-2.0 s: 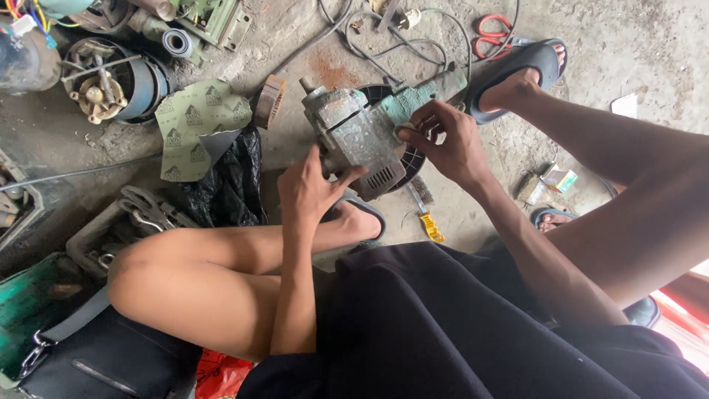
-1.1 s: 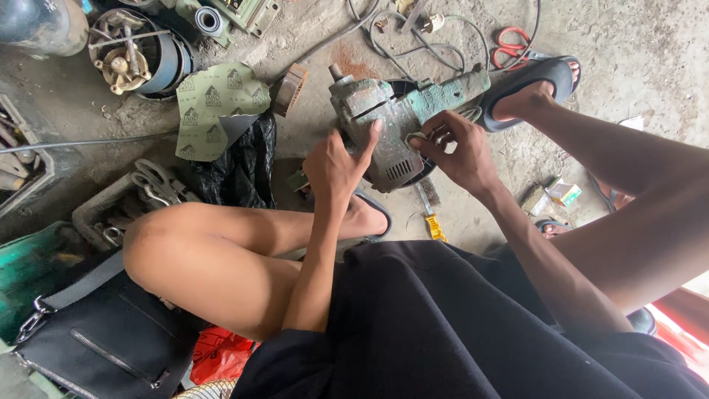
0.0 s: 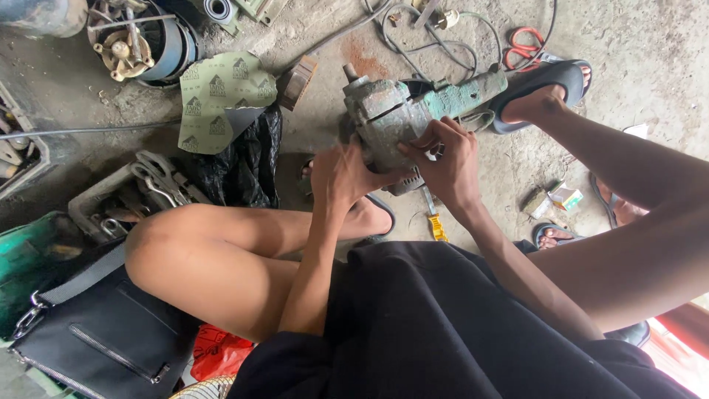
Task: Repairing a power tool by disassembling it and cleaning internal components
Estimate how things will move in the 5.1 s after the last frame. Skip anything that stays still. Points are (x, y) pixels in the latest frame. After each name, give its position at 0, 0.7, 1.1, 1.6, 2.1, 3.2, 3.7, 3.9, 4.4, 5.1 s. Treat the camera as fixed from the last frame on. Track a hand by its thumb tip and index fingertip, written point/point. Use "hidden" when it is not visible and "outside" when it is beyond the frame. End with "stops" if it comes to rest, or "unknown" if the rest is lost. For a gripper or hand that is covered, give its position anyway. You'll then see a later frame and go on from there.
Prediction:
small folded piece of sandpaper: (405, 147) (404, 142) (404, 146) (391, 102) (397, 96) (425, 96) (401, 95) (424, 138) (416, 117) (419, 148)
left hand: (407, 176)/(359, 150) (412, 178)/(358, 157) (407, 174)/(355, 159) (409, 170)/(353, 160) (406, 171)/(348, 165) (411, 173)/(358, 167) (410, 173)/(353, 165) stops
right hand: (400, 146)/(421, 148) (393, 137)/(416, 141) (398, 143)/(417, 147) (385, 109)/(407, 110) (393, 104)/(411, 107) (419, 104)/(435, 105) (399, 99)/(420, 105) (414, 134)/(434, 140) (407, 114)/(426, 122) (418, 142)/(433, 151)

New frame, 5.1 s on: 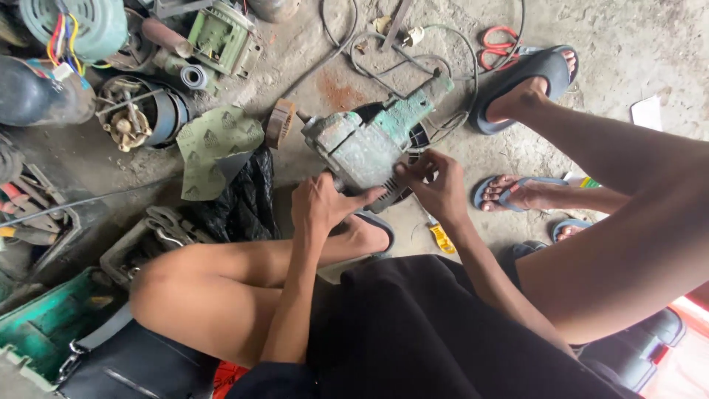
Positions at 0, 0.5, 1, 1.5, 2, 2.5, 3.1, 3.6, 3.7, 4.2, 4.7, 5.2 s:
small folded piece of sandpaper: (399, 168) (403, 155) (404, 151) (403, 168) (404, 178) (386, 144) (389, 148) (387, 139) (374, 117) (379, 114) (386, 133) (395, 154)
left hand: (383, 194)/(335, 196) (383, 185)/(338, 188) (382, 186)/(333, 188) (381, 187)/(335, 189) (381, 192)/(329, 185) (380, 186)/(327, 187) (383, 174)/(330, 182) (383, 173)/(330, 181) (383, 174)/(330, 181) stops
right hand: (396, 163)/(414, 168) (402, 161)/(417, 172) (401, 155)/(418, 167) (398, 172)/(416, 178) (396, 177)/(414, 182) (379, 146)/(404, 148) (383, 144)/(407, 144) (382, 138)/(402, 138) (373, 122)/(392, 122) (375, 119)/(395, 120) (383, 136)/(405, 138) (386, 153)/(408, 155)

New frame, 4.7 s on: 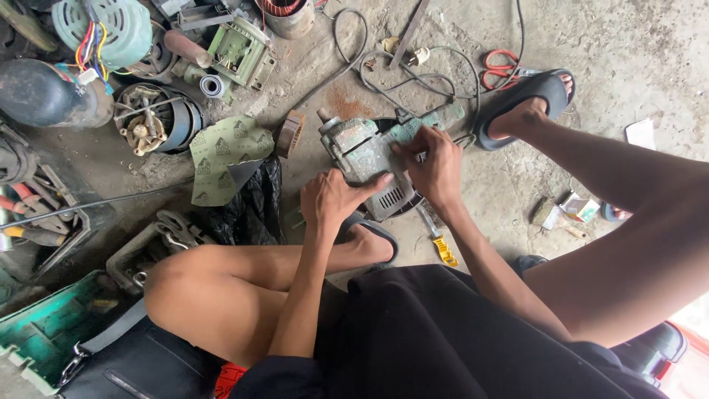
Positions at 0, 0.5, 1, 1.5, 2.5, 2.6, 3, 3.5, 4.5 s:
small folded piece of sandpaper: (397, 147) (404, 168) (400, 164) (396, 143) (388, 132) (380, 132) (378, 123) (378, 127) (383, 130)
right hand: (393, 150)/(414, 153) (396, 166)/(416, 168) (396, 159)/(415, 165) (389, 144)/(411, 148) (384, 141)/(403, 142) (380, 134)/(397, 134) (376, 129)/(393, 130) (375, 133)/(390, 134) (380, 135)/(394, 136)

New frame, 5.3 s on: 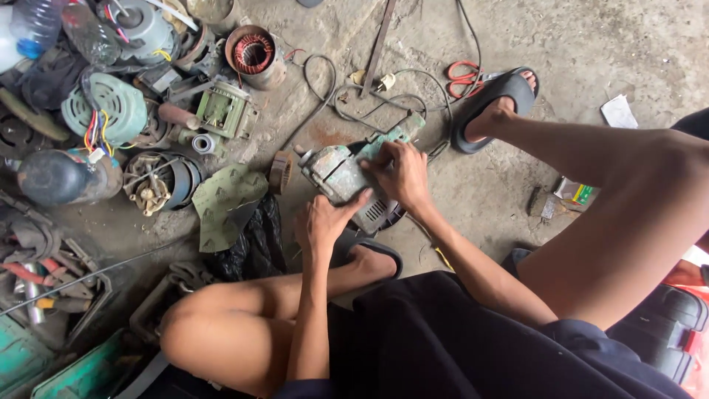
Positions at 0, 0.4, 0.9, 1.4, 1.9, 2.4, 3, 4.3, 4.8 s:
small folded piece of sandpaper: (366, 163) (372, 149) (371, 168) (366, 166) (378, 179) (369, 172) (343, 168) (343, 163) (351, 163)
right hand: (365, 166)/(379, 164) (368, 154)/(380, 153) (369, 174)/(382, 165) (362, 169)/(381, 168) (370, 179)/(391, 180) (364, 176)/(380, 173) (344, 175)/(356, 172) (343, 174)/(354, 167) (350, 173)/(361, 167)

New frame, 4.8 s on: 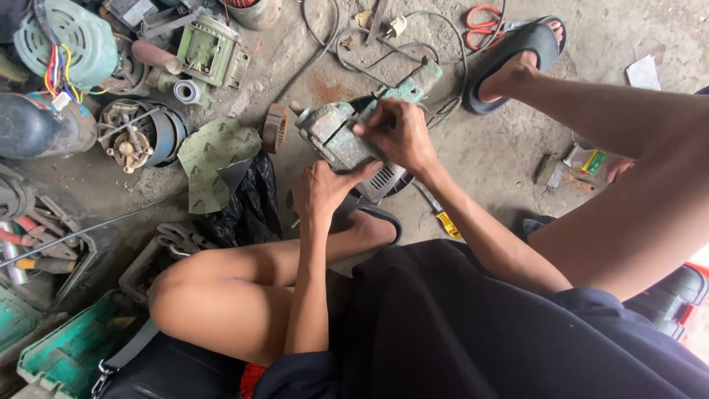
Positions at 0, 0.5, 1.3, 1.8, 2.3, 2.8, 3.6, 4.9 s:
small folded piece of sandpaper: (359, 127) (361, 144) (375, 150) (364, 126) (357, 107) (373, 110) (369, 109) (380, 126)
right hand: (358, 138)/(369, 132) (359, 146)/(371, 137) (371, 153)/(382, 147) (359, 130)/(378, 128) (355, 115)/(377, 117) (370, 114)/(389, 113) (365, 114)/(383, 112) (376, 133)/(396, 132)

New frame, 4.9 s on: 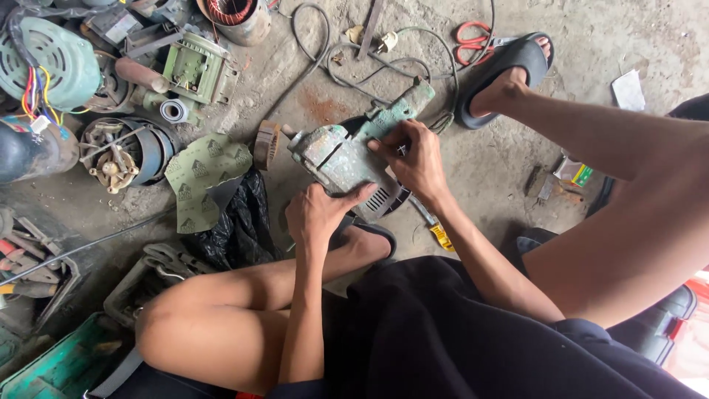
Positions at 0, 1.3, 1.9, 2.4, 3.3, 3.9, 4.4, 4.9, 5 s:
small folded piece of sandpaper: (374, 143) (370, 143) (363, 136) (350, 121) (353, 126) (373, 154) (370, 130) (395, 156) (401, 163)
right hand: (370, 150)/(391, 149) (368, 148)/(385, 146) (359, 140)/(377, 137) (351, 132)/(367, 127) (353, 131)/(369, 129) (368, 156)/(386, 155) (361, 135)/(371, 134) (397, 147)/(387, 150) (401, 156)/(392, 158)

